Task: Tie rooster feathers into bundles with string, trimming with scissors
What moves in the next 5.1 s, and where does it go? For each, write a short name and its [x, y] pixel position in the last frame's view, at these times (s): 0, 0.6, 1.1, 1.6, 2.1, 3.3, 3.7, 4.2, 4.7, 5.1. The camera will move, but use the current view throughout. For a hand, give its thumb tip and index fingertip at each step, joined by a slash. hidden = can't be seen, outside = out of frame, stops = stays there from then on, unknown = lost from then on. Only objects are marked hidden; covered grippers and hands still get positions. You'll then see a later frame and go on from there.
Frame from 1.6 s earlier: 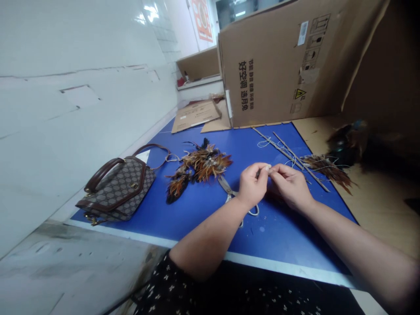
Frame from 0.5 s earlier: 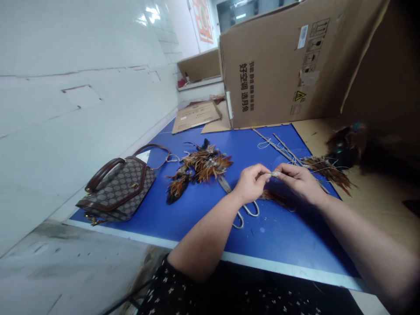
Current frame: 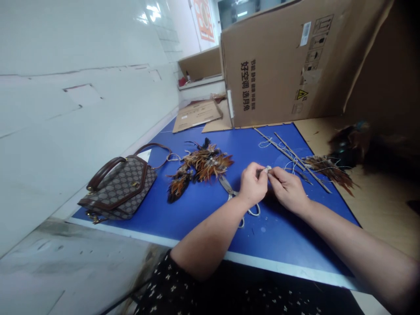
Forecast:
brown rooster feather bundle: [268, 175] [267, 179] [266, 183] [269, 176] [261, 189] [261, 190] [262, 188] [262, 189] [262, 186] [262, 185]
left hand: [268, 171]/[266, 171] [264, 178]/[266, 179] [274, 171]/[267, 173] [272, 170]/[267, 172] [273, 171]/[267, 172] [272, 170]/[265, 168] [278, 175]/[272, 173] [272, 167]/[267, 167] [274, 170]/[270, 170] [273, 171]/[268, 170]
right hand: [268, 175]/[271, 183] [270, 181]/[274, 186] [275, 171]/[275, 172] [269, 176]/[272, 181] [272, 174]/[272, 177] [271, 175]/[273, 181] [275, 172]/[276, 175] [271, 170]/[271, 170] [273, 169]/[271, 171] [273, 170]/[273, 173]

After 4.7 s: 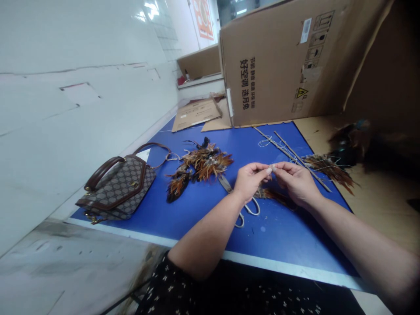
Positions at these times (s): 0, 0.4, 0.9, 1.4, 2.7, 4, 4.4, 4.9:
brown rooster feather bundle: [262, 186] [262, 184] [263, 184] [267, 187] [277, 200] [278, 195] [275, 195] [262, 187]
thin white string: [290, 158] [290, 159] [289, 158] [290, 160] [281, 164] [283, 161] [285, 159] [284, 157]
left hand: [274, 169]/[269, 169] [273, 170]/[268, 169] [272, 167]/[268, 166] [272, 169]/[270, 169] [278, 182]/[273, 179] [273, 177]/[266, 175] [273, 176]/[265, 175] [271, 174]/[265, 173]
right hand: [272, 168]/[271, 170] [273, 169]/[273, 172] [272, 168]/[272, 168] [272, 169]/[276, 175] [279, 174]/[283, 180] [272, 179]/[274, 181] [271, 177]/[267, 172] [272, 173]/[272, 171]

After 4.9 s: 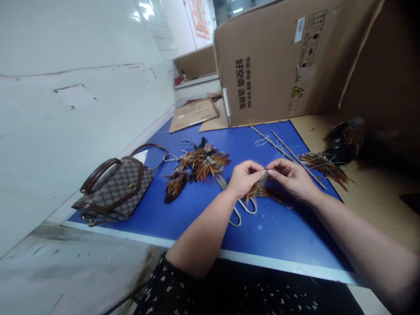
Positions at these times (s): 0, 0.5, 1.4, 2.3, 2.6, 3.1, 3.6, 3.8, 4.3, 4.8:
brown rooster feather bundle: [259, 186] [260, 186] [260, 190] [258, 185] [261, 192] [259, 192] [268, 198] [268, 198] [269, 197] [263, 197]
right hand: [268, 172]/[268, 169] [268, 170]/[269, 171] [269, 171]/[270, 171] [269, 172]/[271, 175] [270, 175]/[273, 179] [270, 175]/[273, 180] stops

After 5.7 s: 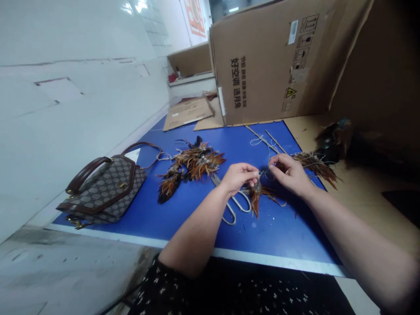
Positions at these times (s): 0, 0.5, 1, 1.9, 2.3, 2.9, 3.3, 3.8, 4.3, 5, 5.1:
brown rooster feather bundle: [255, 195] [255, 196] [254, 201] [257, 197] [259, 193] [256, 189] [259, 179] [261, 178] [260, 179] [256, 181] [256, 182]
left hand: [261, 175]/[258, 173] [263, 177]/[258, 175] [261, 185]/[259, 183] [258, 179]/[254, 178] [256, 173]/[253, 173] [264, 175]/[259, 175] [259, 171]/[261, 174] [261, 173]/[264, 173] [260, 172]/[263, 174] [253, 170]/[257, 173] [257, 170]/[257, 172]
right hand: [269, 166]/[270, 168] [262, 175]/[262, 176] [259, 180]/[259, 183] [262, 177]/[265, 180] [261, 182]/[263, 185] [263, 173]/[262, 171] [265, 168]/[265, 166] [266, 171]/[265, 171] [267, 168]/[268, 172] [267, 164]/[270, 167] [268, 163]/[270, 166]

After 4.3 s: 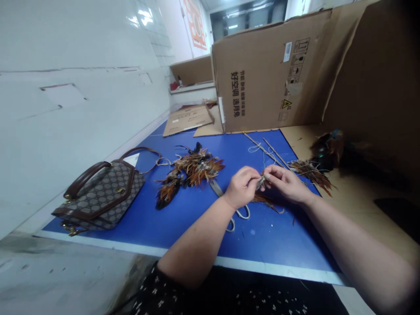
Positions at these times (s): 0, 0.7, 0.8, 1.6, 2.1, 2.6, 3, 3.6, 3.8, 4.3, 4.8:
metal scissors: [220, 194] [220, 194] [220, 194] [225, 206] [237, 208] [247, 202] [246, 192] [250, 185] stops
brown rooster feather bundle: [259, 186] [255, 188] [255, 188] [230, 167] [236, 169] [224, 162] [216, 161] [230, 169] [231, 171] [233, 176] [232, 176]
left hand: [259, 179]/[261, 181] [252, 177]/[255, 180] [255, 177]/[255, 178] [237, 158]/[234, 160] [242, 163]/[241, 162] [229, 157]/[229, 156] [222, 154]/[222, 154] [237, 158]/[236, 159] stops
right hand: [265, 175]/[266, 178] [265, 171]/[268, 174] [266, 170]/[268, 173] [234, 210]/[239, 207] [245, 219]/[251, 216] [234, 204]/[247, 208] [250, 183]/[240, 205] [255, 179]/[243, 198] [255, 179]/[244, 197] [252, 180]/[246, 197] [251, 181]/[246, 197]

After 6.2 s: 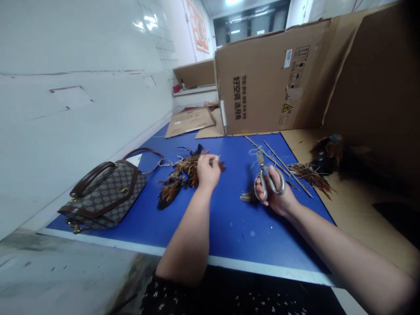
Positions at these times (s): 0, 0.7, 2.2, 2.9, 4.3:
metal scissors: [266, 173] [269, 178] [278, 172] stops
brown rooster feather bundle: [219, 166] [212, 177] stops
brown rooster feather bundle: [252, 199] [260, 199] [260, 195] [270, 188] [276, 188]
left hand: [217, 159]/[218, 160] [252, 202]/[250, 192] [249, 184]/[253, 185] [262, 176]/[257, 173] [265, 177]/[263, 171]
right hand: [269, 165]/[258, 181] [268, 177]/[281, 180] [260, 179]/[256, 173] [263, 173]/[265, 179] [264, 172]/[265, 176]

